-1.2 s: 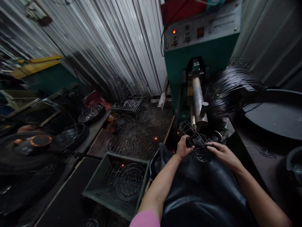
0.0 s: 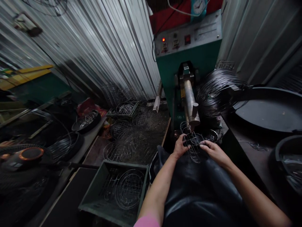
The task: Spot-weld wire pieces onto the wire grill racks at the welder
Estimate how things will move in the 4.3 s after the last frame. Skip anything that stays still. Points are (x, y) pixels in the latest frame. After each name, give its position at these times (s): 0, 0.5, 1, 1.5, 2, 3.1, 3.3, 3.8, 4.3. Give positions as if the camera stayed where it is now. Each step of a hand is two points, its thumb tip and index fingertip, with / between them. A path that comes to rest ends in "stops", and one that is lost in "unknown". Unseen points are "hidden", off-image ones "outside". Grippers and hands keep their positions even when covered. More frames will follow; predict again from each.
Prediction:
left hand: (191, 147)/(187, 136) (192, 148)/(186, 136) (192, 144)/(186, 132) (191, 142)/(185, 131) (191, 144)/(183, 131) (192, 145)/(185, 136) (192, 144)/(186, 136) (191, 141)/(187, 136) (190, 140)/(187, 137)
right hand: (199, 145)/(199, 146) (202, 151)/(202, 154) (198, 141)/(199, 144) (198, 144)/(199, 147) (202, 146)/(202, 145) (206, 155)/(205, 154) (204, 150)/(204, 150) (199, 143)/(199, 144) (199, 143)/(200, 145)

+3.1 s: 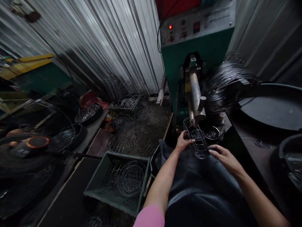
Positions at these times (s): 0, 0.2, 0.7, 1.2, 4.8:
left hand: (195, 140)/(188, 130) (195, 139)/(189, 131) (194, 136)/(189, 130) (192, 134)/(190, 131) (122, 182)/(120, 182)
right hand: (209, 149)/(207, 149) (207, 144)/(207, 145) (203, 137)/(202, 138) (202, 137)/(203, 140) unknown

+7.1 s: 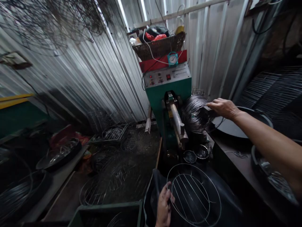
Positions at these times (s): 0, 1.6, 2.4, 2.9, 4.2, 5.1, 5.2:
round wire grill rack: (193, 195) (189, 204) (185, 208) (188, 205) (201, 194) (197, 197) (198, 197)
thin wire ring: (198, 113) (195, 159) (188, 208) (189, 203) (200, 187) (196, 190) (197, 190)
left hand: (170, 189)/(170, 183) (166, 203)/(166, 195) (151, 206)/(162, 205) unknown
right hand: (210, 109)/(206, 108) (218, 167)/(208, 157) outside outside/(200, 220) (215, 188)/(208, 183) (204, 192)/(204, 192) (203, 192)/(202, 192)

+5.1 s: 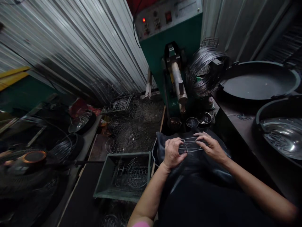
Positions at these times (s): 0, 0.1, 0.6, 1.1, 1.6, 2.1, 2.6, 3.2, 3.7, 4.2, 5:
round wire grill rack: (191, 145) (191, 145) (189, 143) (190, 133) (188, 119) (186, 115) (187, 115) (187, 116) (185, 117) (188, 119) (188, 123)
thin wire ring: (191, 141) (191, 141) (189, 138) (189, 127) (188, 115) (186, 112) (186, 111) (186, 112) (184, 114) (188, 115) (188, 121)
left hand: (186, 152)/(183, 143) (185, 152)/(182, 143) (181, 148)/(181, 142) (183, 134)/(184, 131) (182, 122)/(182, 121) (181, 119)/(180, 117) (180, 117)/(180, 116) (181, 117)/(180, 117) (180, 117)/(180, 117) (178, 118)/(174, 113) unknown
right hand: (198, 142)/(197, 142) (197, 141)/(196, 142) (197, 137)/(196, 138) (197, 127)/(197, 129) (193, 115)/(194, 118) (191, 111)/(192, 114) (190, 109)/(191, 112) (190, 110)/(192, 112) (190, 110)/(191, 112) (199, 115)/(200, 116) (190, 120)/(190, 121)

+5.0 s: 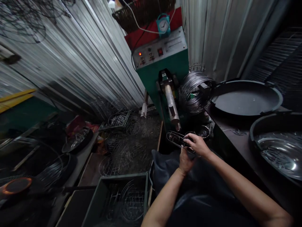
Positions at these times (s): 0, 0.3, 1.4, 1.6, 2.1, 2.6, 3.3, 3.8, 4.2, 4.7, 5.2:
round wire grill rack: (182, 142) (181, 141) (180, 135) (180, 135) (181, 135) (180, 135) stops
thin wire ring: (182, 140) (181, 140) (180, 133) (180, 133) (182, 133) (180, 133) stops
right hand: (184, 139)/(184, 140) (190, 139)/(189, 137) (194, 140)/(194, 139) (195, 141)/(195, 140) (196, 140)/(195, 140) (196, 139)/(196, 138) (187, 135)/(187, 136) (188, 135)/(188, 134) (192, 137)/(191, 136) (188, 135)/(192, 139) (184, 131)/(189, 136)

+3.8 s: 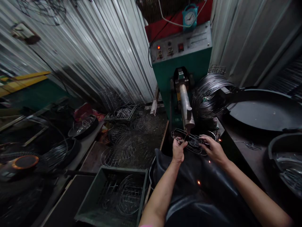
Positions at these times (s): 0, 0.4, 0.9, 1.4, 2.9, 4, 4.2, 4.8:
round wire grill rack: (190, 141) (189, 142) (188, 143) (188, 142) (195, 148) (187, 145) stops
thin wire ring: (190, 139) (190, 140) (188, 141) (189, 140) (196, 146) (187, 143) stops
left hand: (186, 142)/(180, 139) (180, 140)/(176, 140) (178, 141)/(175, 141) (177, 138)/(175, 140) (201, 154)/(193, 148) (192, 147)/(184, 145) (191, 147)/(184, 144) (187, 144)/(181, 143)
right hand: (200, 143)/(199, 141) (204, 145)/(202, 144) (199, 142)/(202, 147) (196, 137)/(200, 143) (210, 157)/(207, 155) (196, 143)/(196, 144) (195, 142)/(196, 144) (203, 147)/(203, 145)

